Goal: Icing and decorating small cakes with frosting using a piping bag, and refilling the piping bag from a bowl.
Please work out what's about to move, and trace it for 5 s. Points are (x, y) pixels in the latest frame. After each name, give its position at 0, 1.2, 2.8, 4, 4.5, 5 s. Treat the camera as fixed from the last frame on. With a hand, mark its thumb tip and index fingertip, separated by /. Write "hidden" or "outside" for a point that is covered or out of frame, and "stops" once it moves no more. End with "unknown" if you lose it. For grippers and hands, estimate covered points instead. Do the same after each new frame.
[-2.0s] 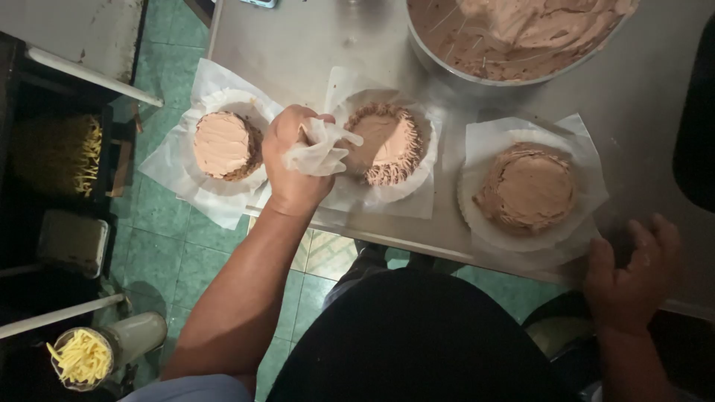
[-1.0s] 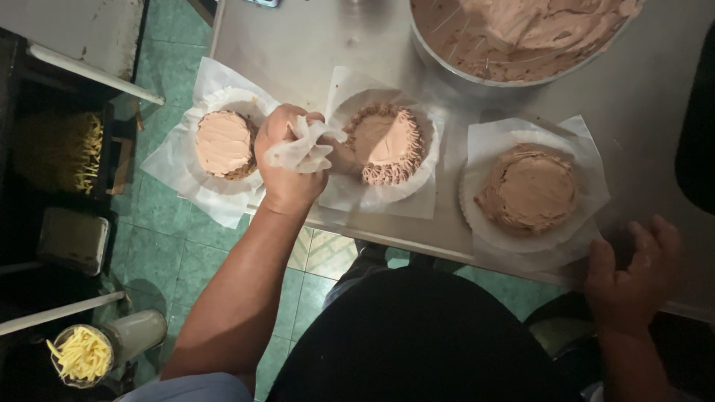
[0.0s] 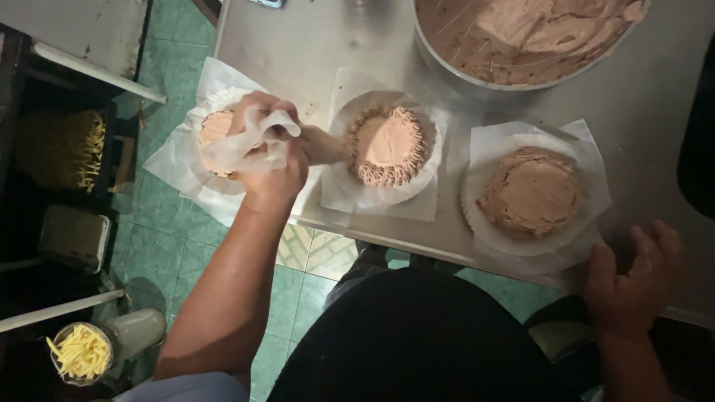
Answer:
clear piping bag of chocolate frosting: (288, 143) (311, 147) (235, 210) (293, 248) (341, 250) (351, 280)
left hand: (285, 132)/(289, 117) (321, 130)/(314, 119) (249, 201)/(244, 175) (313, 213)/(349, 204) (399, 251)/(398, 191) (383, 270)/(416, 243)

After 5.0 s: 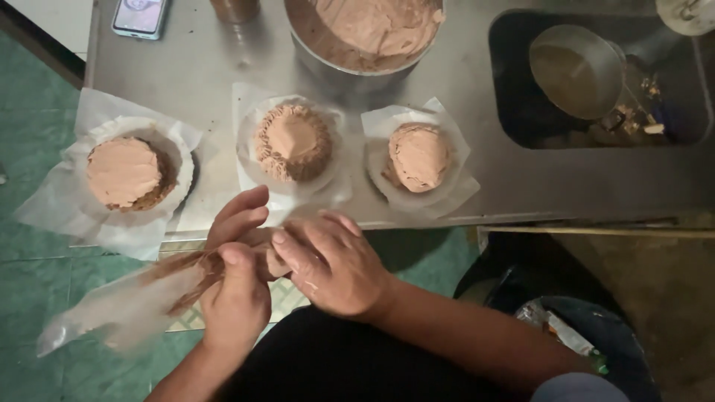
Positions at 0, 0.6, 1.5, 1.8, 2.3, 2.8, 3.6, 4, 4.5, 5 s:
clear piping bag of chocolate frosting: (212, 268) (235, 273) (248, 245) (251, 231) (301, 194) (405, 100) (421, 106) (381, 95) (299, 192) outside
left hand: (236, 242)/(267, 214) (263, 248)/(286, 223) (253, 216)/(273, 203) (256, 202)/(273, 191) (320, 163)/(333, 147) (418, 95)/(425, 70) (421, 106)/(428, 88) (399, 91)/(411, 92) (301, 170)/(325, 168) outside
right hand: (286, 254)/(279, 231) (303, 258)/(297, 233) (341, 249)/(346, 225) (349, 263)/(349, 250) (384, 256)/(380, 247) (424, 141)/(424, 116) (445, 210)/(449, 182) (440, 210)/(446, 185) (453, 205)/(453, 188) (376, 214)/(375, 198)

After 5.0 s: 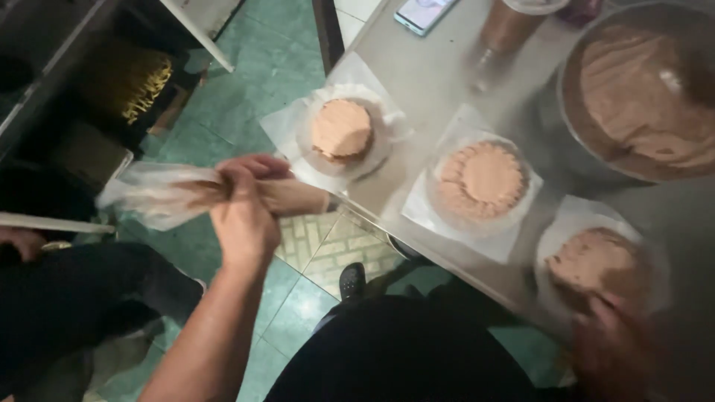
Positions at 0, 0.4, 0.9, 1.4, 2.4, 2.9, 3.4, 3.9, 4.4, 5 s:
clear piping bag of chocolate frosting: (235, 193) (210, 101) (236, 84) (238, 83) (256, 87) (242, 87) (257, 92) (257, 91) (258, 87) (252, 83)
small frosted cake on paper liner: (341, 131) (341, 131) (341, 131) (333, 137) (331, 119) stops
left hand: (244, 164)/(263, 175) (215, 81)/(244, 79) (235, 72)/(258, 75) (246, 72)/(261, 82) (257, 82)/(267, 76) (246, 83)/(259, 81) (260, 96)/(265, 81) (259, 92)/(261, 72) (257, 92)/(258, 68) (253, 82)/(260, 73)
right hand: (580, 319)/(591, 304) (355, 232)/(355, 205) (293, 214)/(292, 174) (276, 196)/(272, 164) (295, 202)/(288, 170) (303, 202)/(290, 169) (295, 202)/(283, 171) (300, 200)/(287, 171) (296, 201)/(289, 171) (301, 204)/(298, 178)

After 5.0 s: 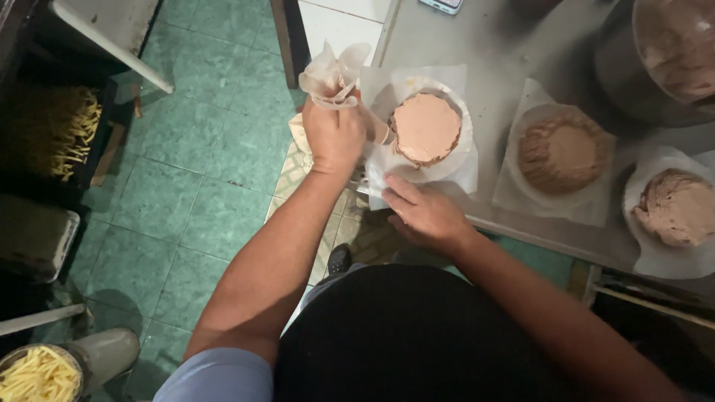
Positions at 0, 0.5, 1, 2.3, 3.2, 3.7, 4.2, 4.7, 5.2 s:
clear piping bag of chocolate frosting: (346, 98) (350, 93) (362, 119) (371, 114) (367, 122) (372, 118) (375, 119) (389, 122) (391, 125)
small frosted cake on paper liner: (425, 128) (431, 130) (432, 130) (433, 130) (437, 128) (444, 130) stops
left hand: (350, 97)/(353, 86) (360, 93)/(366, 81) (367, 110)/(363, 111) (379, 101)/(377, 101) (375, 112)/(367, 104) (375, 109)/(370, 102) (383, 107)/(376, 98) (391, 114)/(389, 108) (398, 116)/(393, 107)

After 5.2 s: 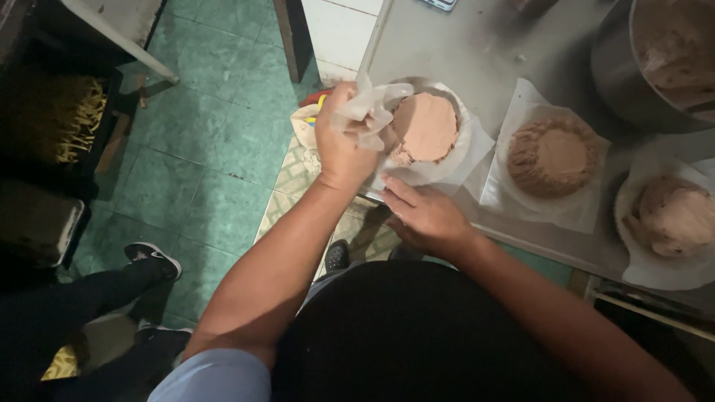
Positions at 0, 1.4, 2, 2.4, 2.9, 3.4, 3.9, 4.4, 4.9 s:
clear piping bag of chocolate frosting: (371, 121) (347, 105) (345, 103) (347, 103) (355, 104) (316, 93) (341, 114) (357, 112) (359, 114)
left hand: (378, 111)/(372, 103) (357, 98)/(357, 91) (352, 92)/(351, 88) (353, 92)/(354, 87) (362, 100)/(360, 84) (332, 79)/(340, 78) (362, 96)/(367, 109) (372, 102)/(369, 98) (366, 112)/(370, 98)
right hand: (389, 224)/(384, 192) (390, 221)/(382, 187) (386, 220)/(380, 188) (387, 220)/(382, 187) (386, 220)/(382, 186) (395, 217)/(394, 188) (400, 216)/(397, 193) stops

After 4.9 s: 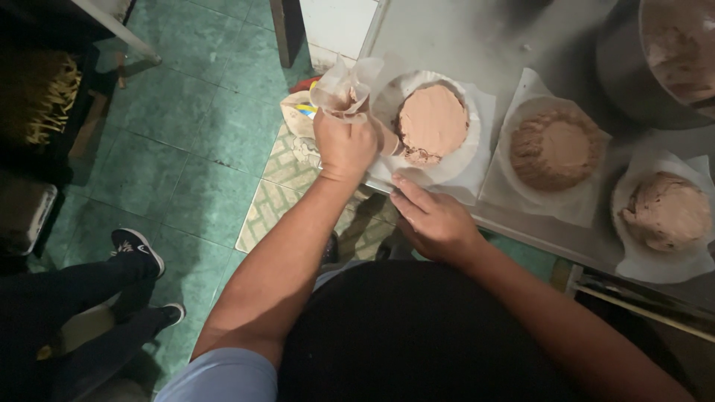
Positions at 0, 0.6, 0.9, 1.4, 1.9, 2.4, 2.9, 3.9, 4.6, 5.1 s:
clear piping bag of chocolate frosting: (355, 107) (357, 108) (366, 108) (334, 116) (354, 115) (354, 116) (356, 119) (300, 94) (307, 119) (330, 160)
small frosted cake on paper liner: (433, 121) (433, 121) (433, 121) (431, 127) (432, 124) (430, 127) (430, 127) (437, 124) (425, 92) (425, 92)
left hand: (363, 105)/(366, 90) (363, 107)/(369, 92) (376, 99)/(378, 87) (348, 87)/(364, 115) (373, 104)/(366, 102) (371, 104)/(369, 106) (373, 104)/(366, 103) (295, 61)/(349, 80) (285, 98)/(328, 83) (338, 149)/(356, 104)
right hand: (400, 216)/(391, 194) (398, 217)/(389, 193) (399, 218)/(391, 193) (418, 222)/(415, 204) (405, 226)/(402, 205) (404, 227)/(400, 207) (403, 227)/(399, 206) (442, 185)/(452, 174) (380, 132)/(372, 153) (398, 125)/(362, 131)

